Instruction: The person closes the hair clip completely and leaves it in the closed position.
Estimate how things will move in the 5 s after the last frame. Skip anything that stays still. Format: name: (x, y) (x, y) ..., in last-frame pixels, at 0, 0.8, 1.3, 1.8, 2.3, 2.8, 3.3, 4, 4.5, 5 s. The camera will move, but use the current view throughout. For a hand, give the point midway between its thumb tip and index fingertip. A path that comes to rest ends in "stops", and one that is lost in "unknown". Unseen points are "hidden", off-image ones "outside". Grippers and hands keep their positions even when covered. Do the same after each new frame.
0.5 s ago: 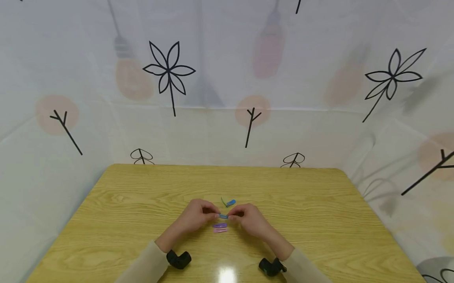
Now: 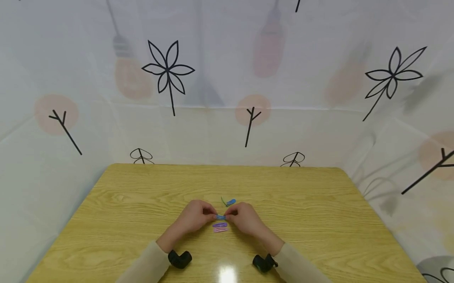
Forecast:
yellow snap hair clip: hidden hidden hidden (199, 206) (199, 205) (199, 207) (201, 205) (203, 202) (207, 205) (209, 205)
left hand: (223, 218) (222, 218) (211, 207) (201, 203) (201, 205) (202, 208) (202, 205) (204, 202) (209, 206) (211, 206)
right hand: (231, 219) (231, 218) (229, 213) (216, 208) (209, 210) (208, 211) (211, 206) (212, 203) (216, 207) (219, 207)

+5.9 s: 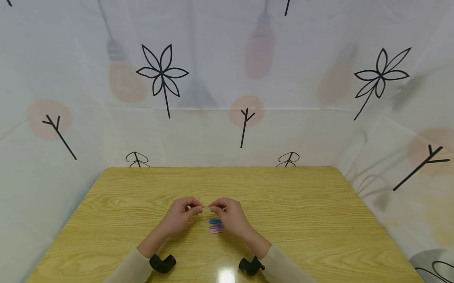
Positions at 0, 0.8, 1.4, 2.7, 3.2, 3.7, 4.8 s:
yellow snap hair clip: (206, 208) (207, 210) (209, 209) (217, 216) stops
left hand: (208, 210) (209, 211) (211, 211) (219, 216) (220, 216) (220, 216) (224, 204)
right hand: (217, 209) (217, 211) (219, 211) (227, 217) (228, 216) (228, 216) (240, 200)

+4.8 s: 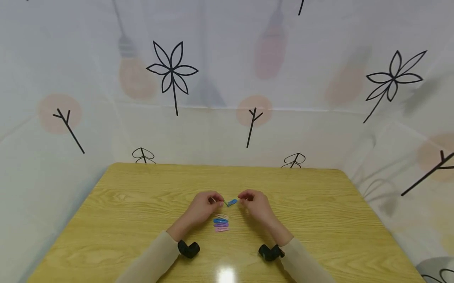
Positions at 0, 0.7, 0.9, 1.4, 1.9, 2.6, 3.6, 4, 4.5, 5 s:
left hand: (230, 203) (235, 204) (236, 205) (237, 202) (239, 199) (236, 201) (234, 203) (232, 203) stops
right hand: (245, 200) (239, 203) (239, 205) (240, 204) (243, 200) (241, 202) (236, 204) stops

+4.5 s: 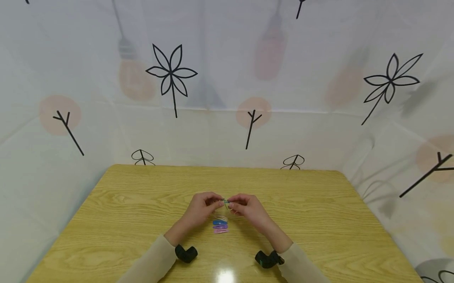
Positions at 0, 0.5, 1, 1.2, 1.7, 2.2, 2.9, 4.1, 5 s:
blue snap hair clip: (226, 202) (226, 202) (227, 203) (227, 204) (227, 206) (227, 206) (226, 207) (224, 212) (223, 214)
left hand: (230, 203) (229, 204) (228, 205) (228, 206) (228, 207) (228, 208) (228, 208) (226, 212) (226, 213)

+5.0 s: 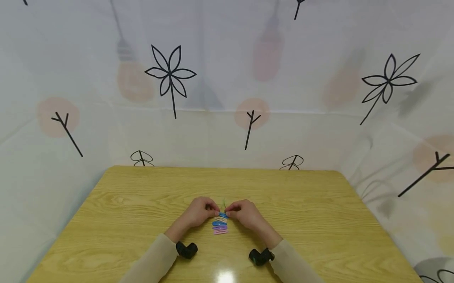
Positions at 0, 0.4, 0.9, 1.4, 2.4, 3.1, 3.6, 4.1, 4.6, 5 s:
left hand: (225, 213) (225, 212) (224, 207) (224, 206) (226, 202) stops
right hand: (232, 214) (233, 211) (234, 207) (233, 210) (235, 205) (235, 202) stops

